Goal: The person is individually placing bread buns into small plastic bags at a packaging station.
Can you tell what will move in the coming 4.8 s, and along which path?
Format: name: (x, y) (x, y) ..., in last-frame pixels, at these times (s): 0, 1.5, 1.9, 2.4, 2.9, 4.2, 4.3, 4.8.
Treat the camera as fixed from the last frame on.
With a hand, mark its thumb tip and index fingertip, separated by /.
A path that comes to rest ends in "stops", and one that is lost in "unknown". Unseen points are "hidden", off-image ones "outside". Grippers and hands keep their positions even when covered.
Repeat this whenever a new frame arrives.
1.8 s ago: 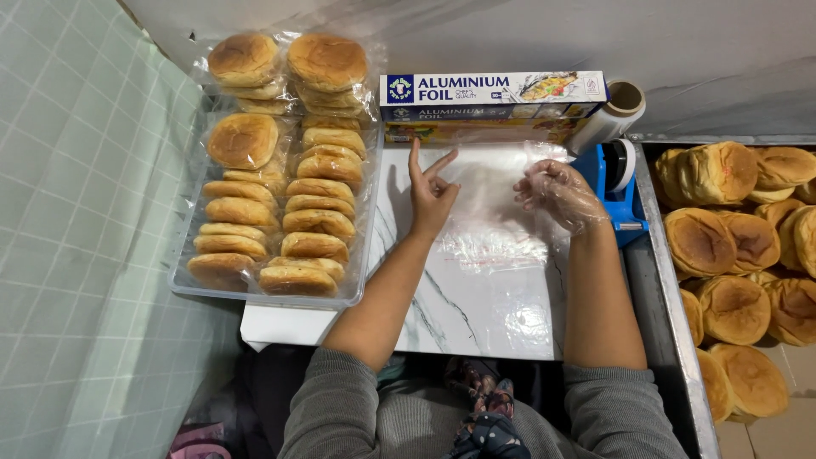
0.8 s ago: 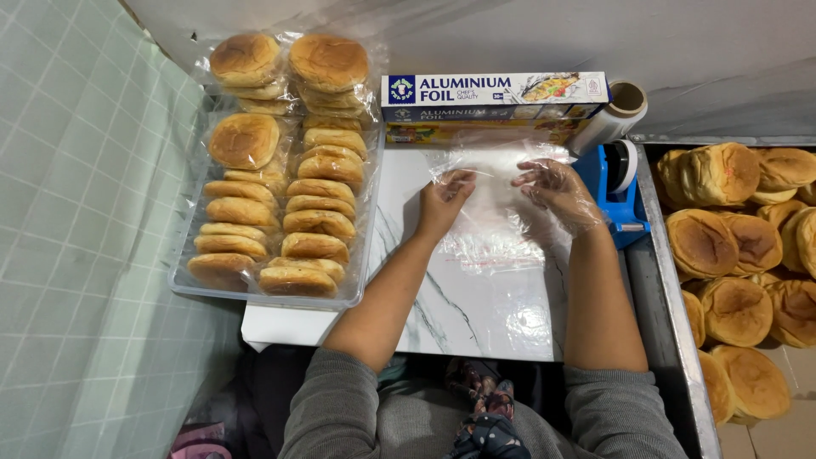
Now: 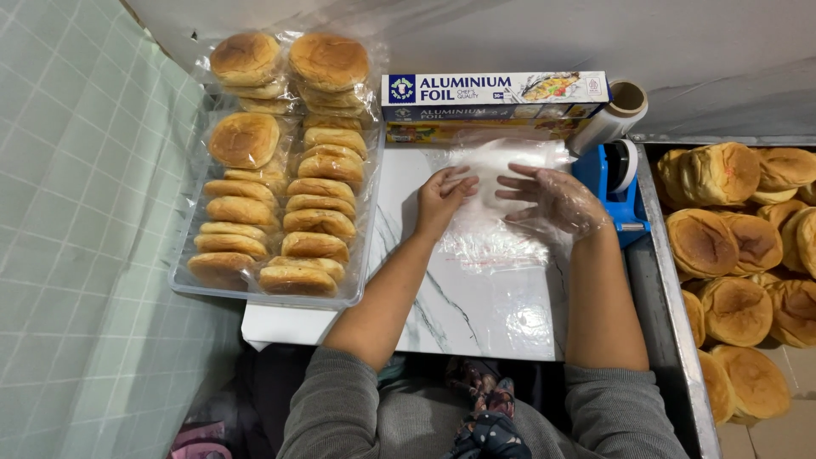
left hand: (474, 182)/(470, 168) (489, 198)/(485, 178) (494, 211)/(490, 185) (497, 220)/(494, 201) (460, 177)/(474, 161) (459, 176)/(475, 163) (452, 174)/(470, 161) (445, 170)/(463, 158)
right hand: (538, 173)/(508, 169) (523, 199)/(496, 166) (532, 188)/(520, 138) (553, 169)/(535, 125) (521, 185)/(495, 146) (519, 196)/(485, 155) (549, 201)/(498, 156) (534, 182)/(504, 172)

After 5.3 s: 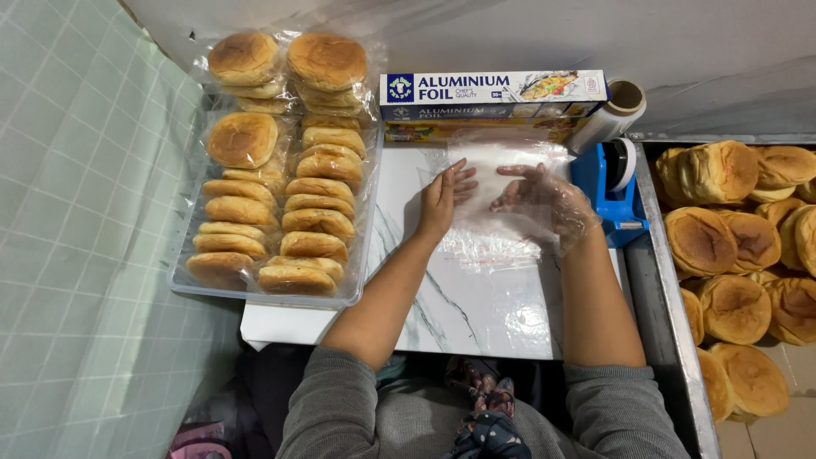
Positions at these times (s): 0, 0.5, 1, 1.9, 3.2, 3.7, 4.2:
left hand: (447, 170)/(465, 160) (442, 169)/(460, 157) (439, 169)/(455, 152) (433, 167)/(452, 152) (433, 167)/(451, 151) (434, 168)/(449, 153) (439, 163)/(454, 150)
right hand: (538, 162)/(496, 169) (554, 161)/(521, 149) (570, 162)/(539, 158) (548, 158)/(556, 142) (581, 143)/(579, 143) (766, 69)/(766, 69) outside

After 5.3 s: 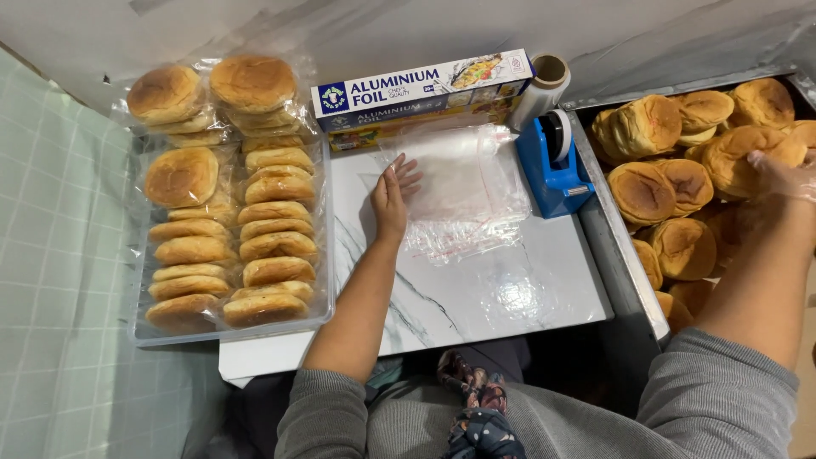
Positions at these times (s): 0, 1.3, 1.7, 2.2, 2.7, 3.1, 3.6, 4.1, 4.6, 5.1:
clear plastic bag: (453, 175) (448, 172) (448, 172) (454, 176) (453, 178) (448, 178) (443, 171) (421, 154) (425, 156) (441, 184)
round golden bread bun: (743, 159) (556, 113) (492, 150) (453, 160) (441, 177) (428, 180) (420, 174) (396, 167) (412, 172) (435, 200)
left hand: (388, 171)/(402, 156) (382, 171)/(397, 155) (379, 171)/(396, 157) (397, 165)/(407, 158) (433, 187)/(418, 162) (435, 188)/(422, 171) (424, 179)/(409, 165) (394, 168)/(391, 158) (410, 172)/(408, 160) (419, 174)/(422, 164)
right hand: (743, 149)/(785, 148) (588, 88)/(599, 70) (506, 133)/(516, 117) (469, 153)/(470, 143) (455, 182)/(455, 164) (449, 184)/(448, 162) (509, 127)/(488, 141) (495, 139)/(490, 132) (437, 159)/(439, 147) (450, 184)/(450, 170)

